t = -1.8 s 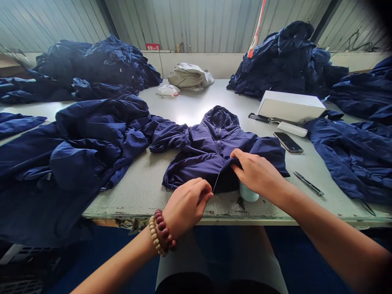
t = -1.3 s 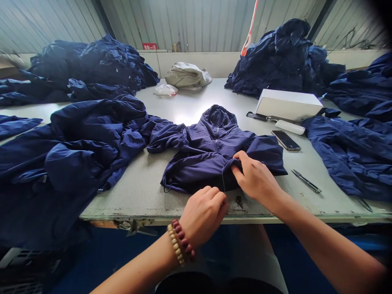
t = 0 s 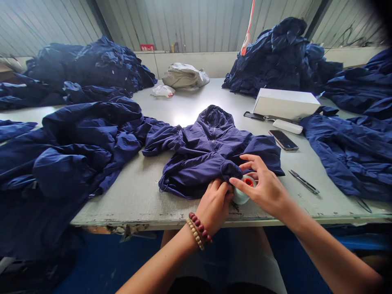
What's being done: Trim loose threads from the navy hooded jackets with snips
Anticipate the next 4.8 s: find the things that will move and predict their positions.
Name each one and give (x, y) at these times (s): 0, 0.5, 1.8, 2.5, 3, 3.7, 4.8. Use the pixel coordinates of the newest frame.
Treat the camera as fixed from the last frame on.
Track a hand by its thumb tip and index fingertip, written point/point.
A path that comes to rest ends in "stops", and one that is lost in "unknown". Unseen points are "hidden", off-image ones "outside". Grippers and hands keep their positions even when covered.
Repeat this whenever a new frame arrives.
left hand: (229, 194)/(234, 193) (227, 188)/(230, 185) (238, 181)/(242, 181) (246, 178)/(244, 183) (246, 182)/(242, 183) (246, 181)/(242, 179) (242, 180)/(235, 177)
right hand: (231, 179)/(238, 162) (228, 168)/(230, 166) (247, 171)/(252, 167) (237, 175)/(239, 179) (235, 171)/(233, 178) (235, 172)/(234, 177) (238, 174)/(238, 178)

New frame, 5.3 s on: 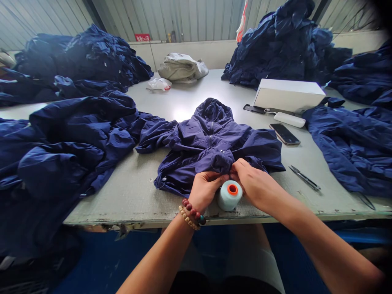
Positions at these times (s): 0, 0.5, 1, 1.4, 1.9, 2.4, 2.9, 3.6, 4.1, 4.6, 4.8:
right hand: (233, 175)/(234, 179) (233, 173)/(233, 178) (228, 176)/(232, 181) (233, 175)/(239, 183) (232, 174)/(236, 180) (231, 173)/(231, 179) (225, 168)/(228, 172) (229, 174)/(231, 179) (225, 174)/(227, 181) (225, 171)/(228, 177) (224, 170)/(229, 177)

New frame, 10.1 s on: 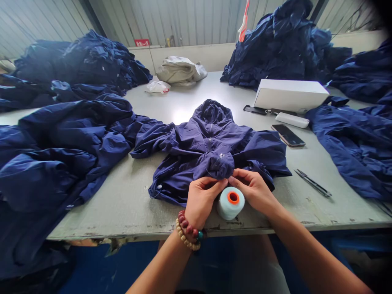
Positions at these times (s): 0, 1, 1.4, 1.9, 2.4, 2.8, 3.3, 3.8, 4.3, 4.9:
left hand: (231, 180)/(228, 181) (232, 181)/(230, 182) (233, 182)/(229, 183) (232, 180)/(229, 183) (231, 180)/(230, 183) (231, 185)/(230, 184) (217, 188)/(218, 190) (212, 188)/(216, 189) (212, 187)/(216, 188) (205, 188)/(208, 189)
right hand: (227, 178)/(228, 185) (229, 182)/(229, 184) (231, 181)/(233, 184) (238, 178)/(241, 180) (232, 178)/(232, 182) (232, 177)/(234, 184) (235, 176)/(235, 181) (240, 173)/(243, 178) (240, 172)/(242, 177) (236, 172)/(239, 182)

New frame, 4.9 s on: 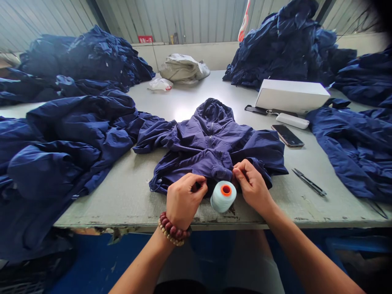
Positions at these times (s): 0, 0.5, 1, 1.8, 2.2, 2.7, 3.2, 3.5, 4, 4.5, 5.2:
left hand: (203, 183)/(206, 184) (199, 182)/(203, 182) (198, 182)/(202, 183) (197, 182)/(201, 183) (202, 180)/(201, 181) (201, 173)/(197, 177) (201, 172)/(195, 177) (196, 173)/(194, 175) (202, 163)/(205, 163) (211, 166)/(214, 166) (219, 162)/(216, 165)
right hand: (234, 168)/(236, 177) (236, 169)/(237, 176) (239, 168)/(239, 175) (241, 167)/(242, 175) (245, 163)/(244, 172) (242, 160)/(245, 170) (244, 159)/(247, 169) (240, 161)/(239, 170) (224, 149)/(228, 158) (214, 160)/(221, 165) (210, 156)/(214, 160)

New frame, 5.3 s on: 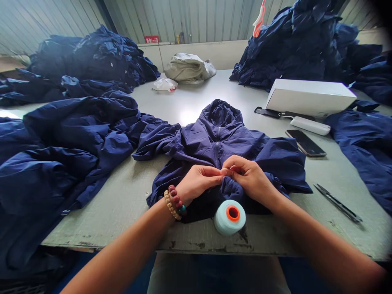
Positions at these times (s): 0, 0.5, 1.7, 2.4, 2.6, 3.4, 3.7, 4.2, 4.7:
light blue thread cone with orange core: (230, 217) (230, 217) (243, 224) (266, 243) (264, 249) (261, 234) (261, 228) stops
left hand: (231, 179)/(226, 182) (230, 178)/(225, 180) (220, 197)/(212, 197) (220, 197)/(214, 200) (221, 196)/(215, 197) (217, 188)/(212, 189) (223, 186)/(218, 187) (223, 178)/(224, 181) (226, 175)/(229, 179)
right hand: (220, 170)/(223, 175) (221, 172)/(222, 175) (239, 225)/(243, 203) (256, 241)/(253, 204) (235, 219)/(234, 188) (239, 228)/(245, 198) (222, 201)/(226, 188) (224, 190)/(236, 200) (225, 186)/(221, 185)

